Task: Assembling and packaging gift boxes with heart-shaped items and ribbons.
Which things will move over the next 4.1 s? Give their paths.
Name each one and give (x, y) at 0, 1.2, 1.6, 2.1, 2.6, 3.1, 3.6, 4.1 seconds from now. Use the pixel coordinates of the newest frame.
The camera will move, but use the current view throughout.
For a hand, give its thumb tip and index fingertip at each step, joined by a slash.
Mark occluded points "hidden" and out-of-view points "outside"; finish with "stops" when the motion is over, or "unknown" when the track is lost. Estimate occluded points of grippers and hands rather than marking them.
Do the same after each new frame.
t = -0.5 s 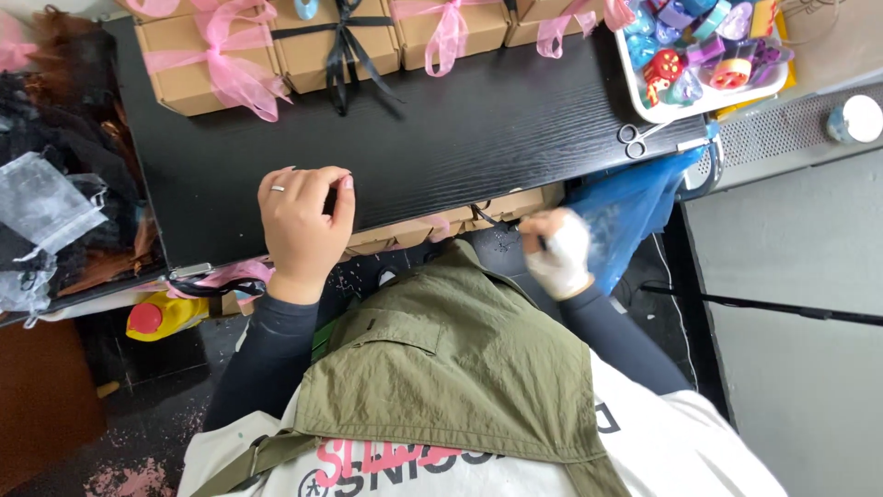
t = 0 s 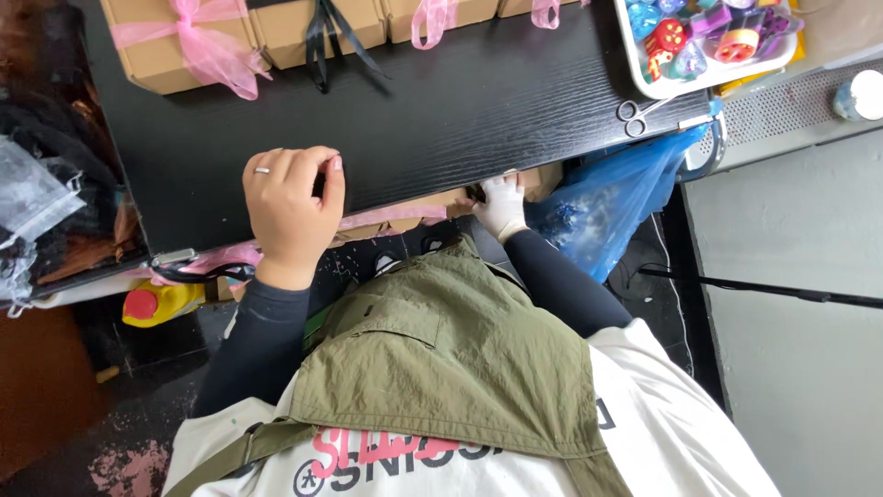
black ribbon strands: (476, 193) (563, 232) (550, 195) (505, 226) (439, 256) (431, 231) (352, 239) (216, 260)
left hand: (336, 160)/(332, 163) (470, 253)/(480, 240) (495, 258)/(508, 253) (393, 246)/(387, 244) (395, 268)/(392, 259) (312, 303)/(319, 258) (341, 248)/(348, 253) (163, 255)/(157, 254)
right hand: (467, 201)/(481, 183) (620, 218)/(616, 191) (611, 168)/(611, 143) (640, 202)/(633, 181) (487, 275)/(446, 205) (490, 202)/(479, 166) (367, 236)/(350, 207) (255, 283)/(249, 278)

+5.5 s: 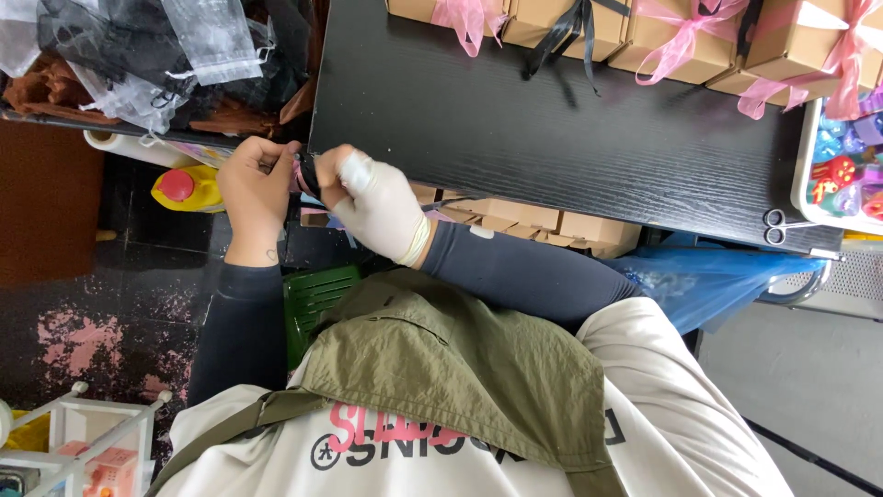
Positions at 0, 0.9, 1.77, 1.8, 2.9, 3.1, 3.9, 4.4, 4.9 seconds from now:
black ribbon strands: (309, 173) (365, 202) (478, 213) (477, 214) (464, 205) (463, 202) (506, 215) (506, 213) (521, 213)
pink ribbon strands: (299, 177) (421, 203) (476, 206) (476, 205) (521, 213) (533, 213) (506, 209) stops
left hand: (294, 143)/(289, 156) (262, 145)/(264, 161) (500, 128)/(487, 136) (500, 128)/(487, 136) (506, 127)/(491, 135) (506, 127)/(492, 135) (509, 131)/(498, 137) (465, 232)/(481, 208) (461, 241)/(482, 224)
right hand: (331, 184)/(333, 174) (472, 240)/(472, 238) (528, 207)/(522, 207) (528, 207)/(523, 206) (517, 217)/(518, 212) (508, 219)/(514, 213) (523, 221)/(527, 225) (526, 222)/(535, 214) (539, 217)/(521, 216)

